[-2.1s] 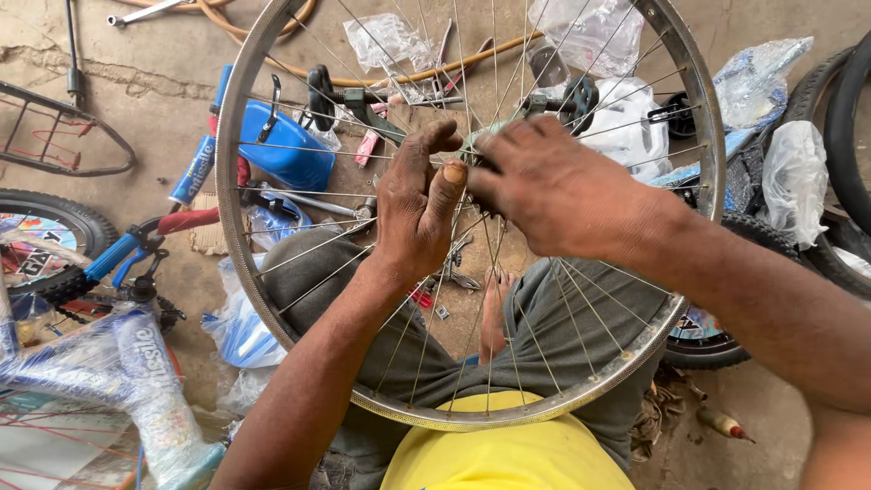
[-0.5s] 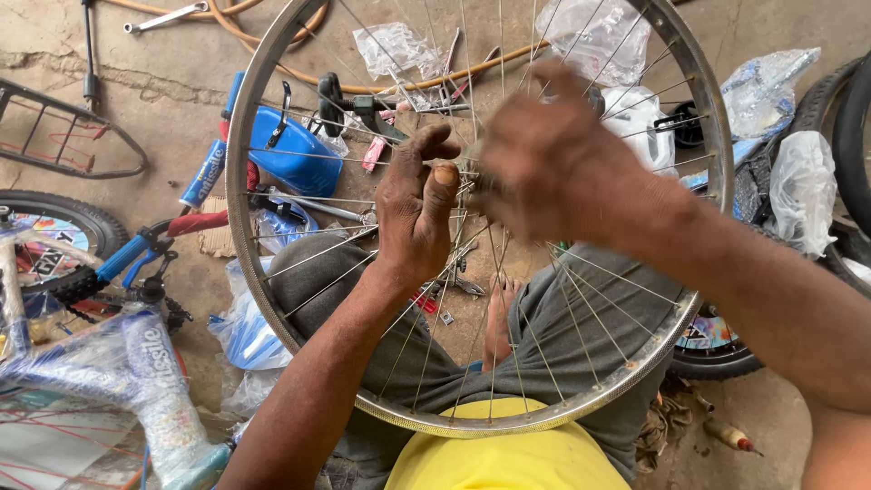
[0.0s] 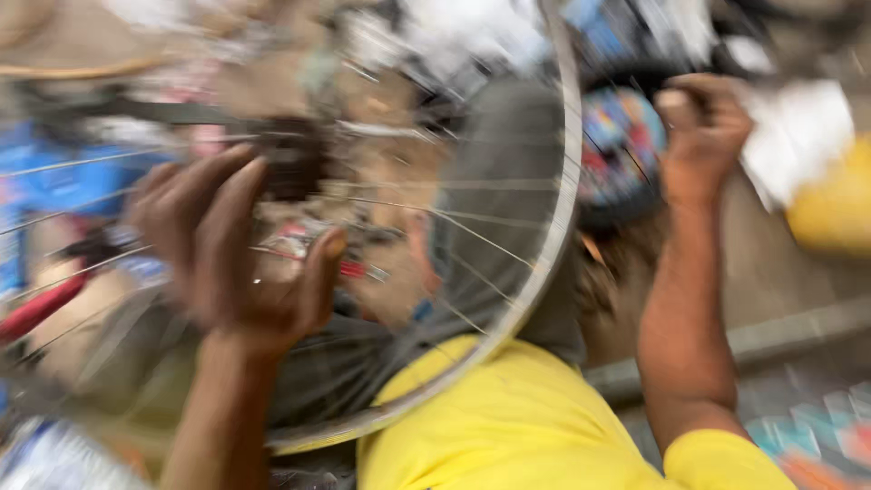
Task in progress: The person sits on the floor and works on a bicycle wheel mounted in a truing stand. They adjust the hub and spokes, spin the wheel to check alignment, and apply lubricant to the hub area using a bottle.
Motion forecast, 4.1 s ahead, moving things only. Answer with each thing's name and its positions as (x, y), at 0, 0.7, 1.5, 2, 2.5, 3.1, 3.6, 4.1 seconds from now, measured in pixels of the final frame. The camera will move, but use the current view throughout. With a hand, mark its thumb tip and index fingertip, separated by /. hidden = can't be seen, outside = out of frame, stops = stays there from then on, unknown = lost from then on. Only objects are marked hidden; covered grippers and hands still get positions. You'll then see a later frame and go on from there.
metal spoked bicycle wheel: (279, 161) (280, 162) (281, 164) (287, 153) (282, 154) (293, 151) (286, 153) (295, 150)
oil bottle with red cap: hidden hidden (637, 273) (593, 226) (444, 66) stops
right hand: (662, 103)/(668, 95) (650, 265)/(662, 260) (633, 259)/(654, 248) (674, 90)/(702, 21) (396, 114)/outside (409, 116)/outside (405, 110)/outside (405, 109)/(439, 4)

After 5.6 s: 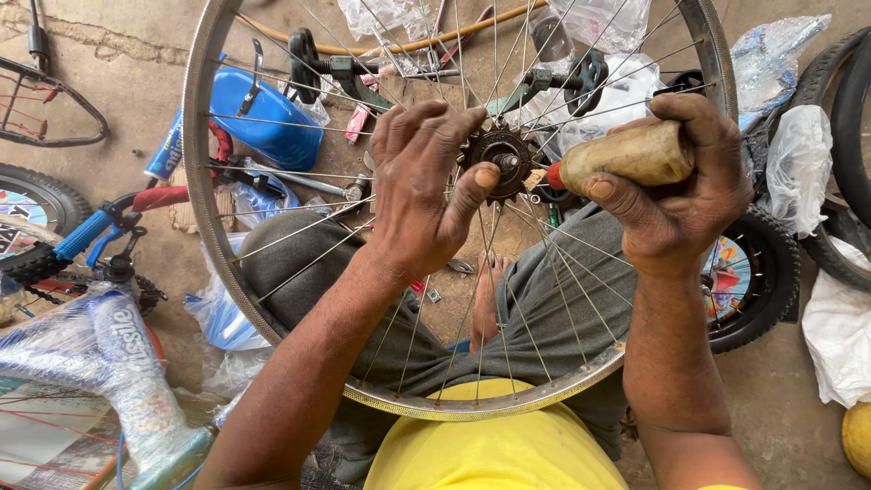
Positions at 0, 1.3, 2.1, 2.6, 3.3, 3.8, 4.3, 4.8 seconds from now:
oil bottle with red cap: (626, 158) (645, 143) (619, 145) (617, 138) (624, 137) (614, 130) (627, 58) (599, 50)
left hand: (479, 174)/(465, 121) (476, 174)/(469, 129) (475, 156)/(466, 131) (523, 163)/(519, 151) (517, 166)/(514, 144) (484, 138)/(475, 108) (488, 150)/(479, 125) (480, 145)/(470, 127)
right hand: (594, 179)/(656, 118) (620, 164)/(691, 98) (596, 166)/(656, 105) (601, 159)/(653, 103) (610, 159)/(665, 98) (592, 154)/(648, 97) (620, 65)/outside (602, 54)/(615, 3)

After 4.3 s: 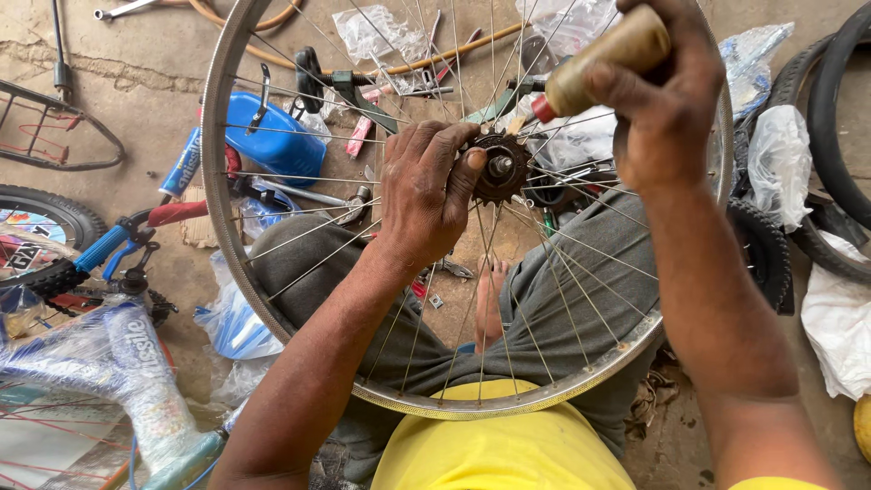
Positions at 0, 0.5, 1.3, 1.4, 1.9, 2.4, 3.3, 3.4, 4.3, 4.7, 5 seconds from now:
oil bottle with red cap: (602, 64) (577, 59) (528, 57) (525, 61) (540, 59) (594, 81) (600, 123) stops
left hand: (479, 154)/(471, 131) (472, 149)/(462, 134) (480, 147)/(472, 126) (478, 146)/(470, 125) (479, 153)/(476, 120) (493, 199)/(469, 125) (468, 179)/(452, 133) (466, 173)/(457, 135) (467, 182)/(450, 138) (475, 175)/(450, 140) (472, 176)/(451, 141)
right hand: (594, 69)/(622, 12) (578, 61)/(589, 16) (513, 70)/(515, 1) (511, 75)/(511, 8) (526, 73)/(543, 4) (611, 74)/(615, 34) (620, 120)/(620, 80) (613, 121)/(628, 74) (610, 128)/(646, 76) (607, 122)/(643, 74) (603, 121)/(639, 74)

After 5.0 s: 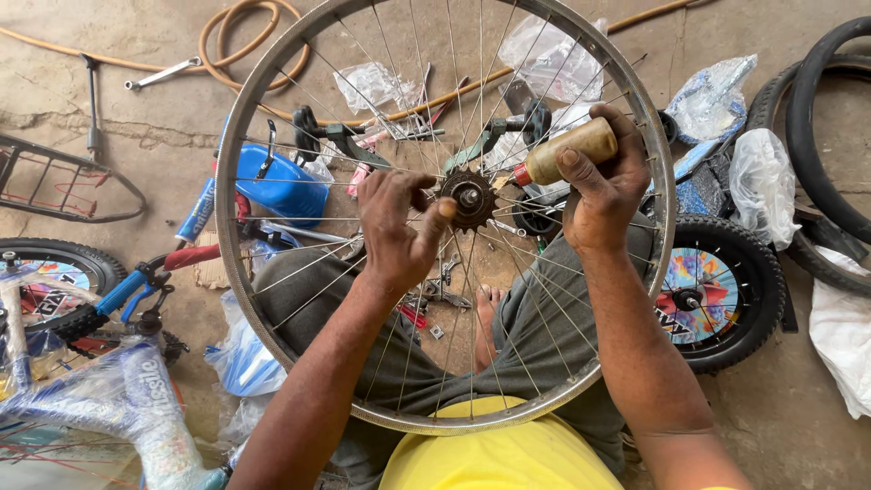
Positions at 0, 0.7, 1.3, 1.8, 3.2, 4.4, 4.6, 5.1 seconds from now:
metal spoked bicycle wheel: (459, 201) (458, 203) (474, 204) (553, 195) (710, 263) (561, 221) (528, 219) (557, 184)
oil bottle with red cap: (568, 152) (572, 153) (627, 154) (849, 253) (710, 409) (726, 395) stops
left hand: (452, 209)/(435, 178) (445, 212)/(432, 180) (465, 199)/(442, 172) (557, 184)/(528, 172) (749, 242)/(697, 237) (531, 198)/(517, 185) (488, 202)/(486, 184) (435, 166)/(432, 166)
right hand: (567, 154)/(598, 112) (572, 156)/(602, 113) (636, 159)/(667, 118) outside/(856, 244) (707, 377)/(733, 406) (669, 196)/(615, 150) (639, 194)/(576, 151) (668, 163)/(615, 111)

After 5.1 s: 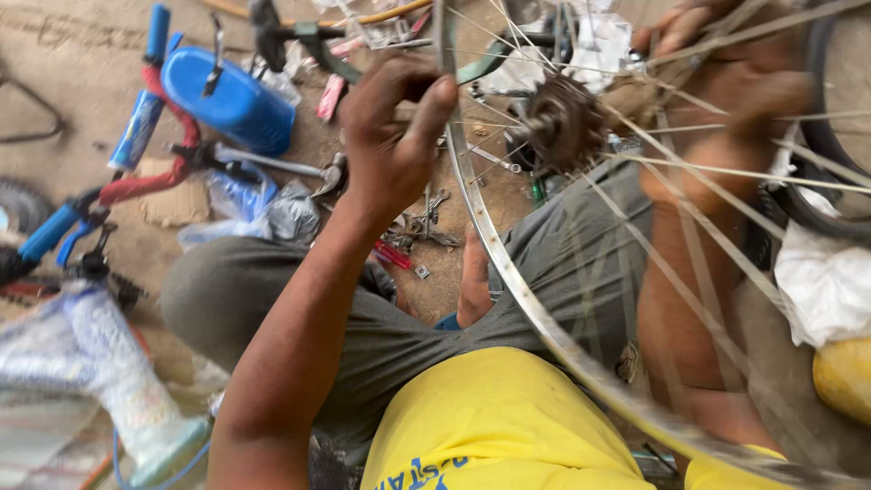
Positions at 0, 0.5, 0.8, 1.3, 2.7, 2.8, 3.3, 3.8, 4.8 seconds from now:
metal spoked bicycle wheel: (606, 116) (454, 144) (428, 142) (380, 139) (435, 135) (437, 136) (414, 136) (421, 132) (329, 148)
left hand: (450, 85)/(442, 85) (384, 117)/(374, 127) (360, 123)/(360, 124) (335, 124)/(332, 131) (362, 134)/(361, 151) (364, 142)/(367, 139) (336, 155)/(344, 145) (346, 148)/(350, 132) (320, 166)/(310, 157)
right hand: (762, 95)/(695, 21) (446, 96)/(443, 65) (420, 135)/(435, 102) (436, 120)/(446, 135) (449, 123)/(456, 128) (453, 126)/(459, 129) (448, 138)/(447, 117) (459, 132)/(461, 126) (534, 218)/(539, 213)

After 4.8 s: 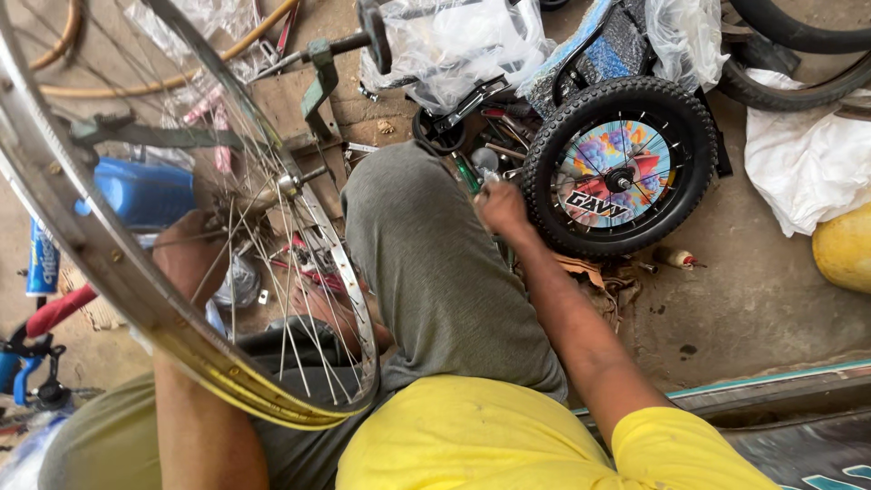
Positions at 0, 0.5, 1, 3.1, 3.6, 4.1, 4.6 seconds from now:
metal spoked bicycle wheel: (231, 204) (226, 196) (228, 194) (306, 164) (300, 168) (320, 155) (346, 151)
green-handled blade tool: (493, 184) (481, 190) (521, 143) hidden hidden hidden hidden
left hand: (227, 226)/(216, 219) (225, 227)/(214, 215) (222, 226)/(214, 205) (231, 186)/(235, 193) (228, 181)/(237, 190) (188, 169)/(207, 188) (203, 211)/(202, 217)
right hand: (478, 193)/(483, 186) (449, 194)/(464, 187) (568, 152)/(566, 156) unknown

